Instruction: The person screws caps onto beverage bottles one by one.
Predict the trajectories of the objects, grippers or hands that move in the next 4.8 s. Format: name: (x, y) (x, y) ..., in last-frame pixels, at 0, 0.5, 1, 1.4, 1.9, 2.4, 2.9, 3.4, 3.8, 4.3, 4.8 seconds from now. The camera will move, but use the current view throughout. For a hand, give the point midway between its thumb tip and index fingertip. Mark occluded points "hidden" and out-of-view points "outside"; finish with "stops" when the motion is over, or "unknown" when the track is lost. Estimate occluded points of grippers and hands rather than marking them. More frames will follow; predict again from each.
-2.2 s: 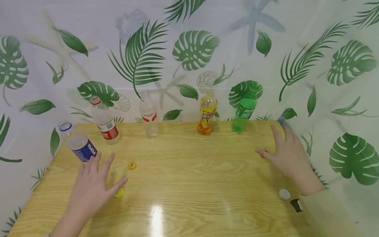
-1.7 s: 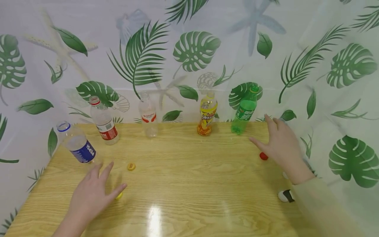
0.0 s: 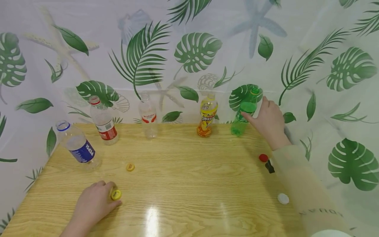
green plastic soda bottle: (246, 112) (246, 111) (246, 111) (246, 111) (246, 111) (246, 111) (245, 108) (240, 98) (232, 96) (216, 99) (203, 113)
right hand: (254, 106) (251, 104) (249, 105) (249, 104) (248, 106) (248, 108) (247, 105) (241, 97) (233, 95) (219, 100) (206, 113)

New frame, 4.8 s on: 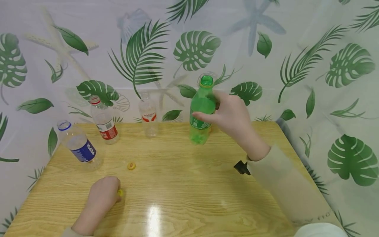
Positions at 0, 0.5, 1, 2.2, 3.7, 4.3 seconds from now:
green plastic soda bottle: (202, 111) (195, 131) (191, 152) (188, 164) stops
yellow bottle cap: (120, 193) (121, 193) (121, 193) (120, 193) (124, 172) (127, 141)
left hand: (131, 190) (131, 191) (132, 191) (131, 191) (135, 171) (134, 143)
right hand: (205, 111) (199, 128) (195, 148) (192, 159) stops

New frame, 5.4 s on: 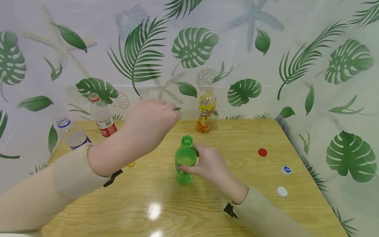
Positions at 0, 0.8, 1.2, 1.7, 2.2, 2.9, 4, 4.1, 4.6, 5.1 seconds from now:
left hand: (173, 121) (188, 138) (190, 140) (188, 139) (194, 142) (195, 141) (200, 139) stops

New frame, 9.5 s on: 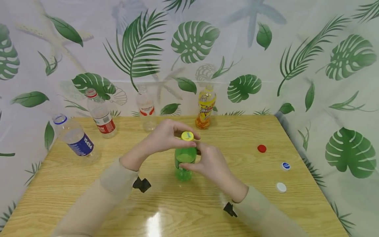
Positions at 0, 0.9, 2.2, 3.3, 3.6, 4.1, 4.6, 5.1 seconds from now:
green plastic soda bottle: (185, 158) (185, 158) (186, 159) (204, 139) (213, 132) (224, 130) (231, 132) (236, 134)
yellow bottle cap: (188, 136) (187, 137) (188, 138) (211, 120) (222, 113) (235, 111) (240, 113) (247, 114)
left hand: (202, 140) (201, 144) (190, 150) (208, 132) (215, 125) (226, 123) (232, 124) (238, 126)
right hand: (190, 153) (190, 153) (192, 156) (210, 137) (217, 131) (228, 128) (233, 129) (239, 132)

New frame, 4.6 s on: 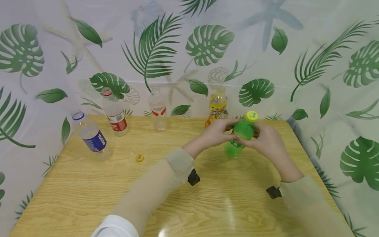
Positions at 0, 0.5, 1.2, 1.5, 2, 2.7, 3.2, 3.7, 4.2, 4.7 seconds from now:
green plastic soda bottle: (242, 135) (247, 137) (249, 137) stops
yellow bottle cap: (252, 117) (259, 118) (262, 116) stops
left hand: (243, 127) (249, 129) (251, 129) (251, 129) (251, 129) (245, 128) (233, 126) (221, 121) (200, 113) (178, 114)
right hand: (243, 133) (249, 136) (251, 135) (251, 135) (251, 134) (252, 131) (258, 121) (260, 108) (252, 95) (251, 87)

